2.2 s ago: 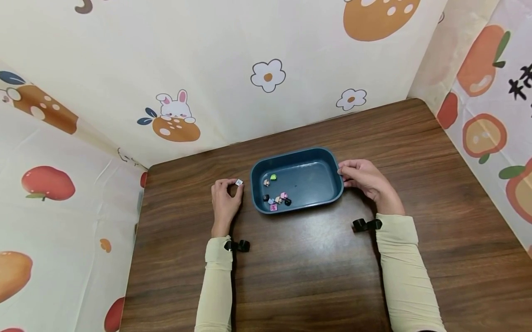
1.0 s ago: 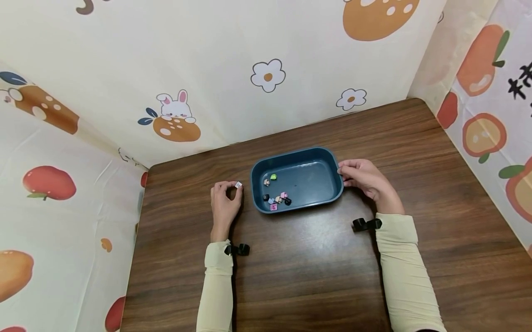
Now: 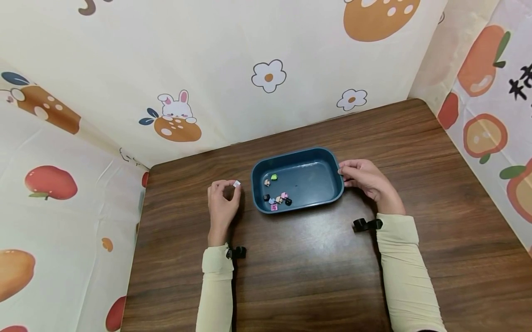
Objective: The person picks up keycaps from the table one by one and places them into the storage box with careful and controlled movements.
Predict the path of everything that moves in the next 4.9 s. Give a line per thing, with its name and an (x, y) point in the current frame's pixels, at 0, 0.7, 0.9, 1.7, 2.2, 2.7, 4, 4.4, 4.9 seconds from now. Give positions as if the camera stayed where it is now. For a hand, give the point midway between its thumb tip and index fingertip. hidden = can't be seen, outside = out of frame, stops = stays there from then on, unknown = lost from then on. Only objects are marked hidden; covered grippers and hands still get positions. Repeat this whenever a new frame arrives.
white keycap: (236, 184) (238, 184) (238, 184) (240, 184) (243, 185) (246, 184) (256, 184) (261, 183) (264, 183)
left hand: (237, 186) (239, 186) (239, 187) (241, 186) (244, 187) (247, 186) (258, 186) (262, 185) (264, 185)

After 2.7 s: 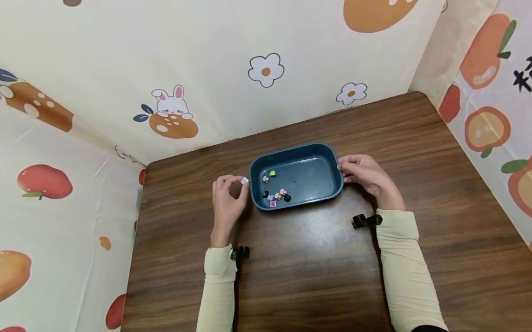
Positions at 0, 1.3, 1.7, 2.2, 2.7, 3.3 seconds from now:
white keycap: (244, 181) (255, 181) (259, 180) (262, 180) (264, 182) (272, 188)
left hand: (245, 183) (256, 183) (260, 182) (263, 182) (263, 182) (259, 182)

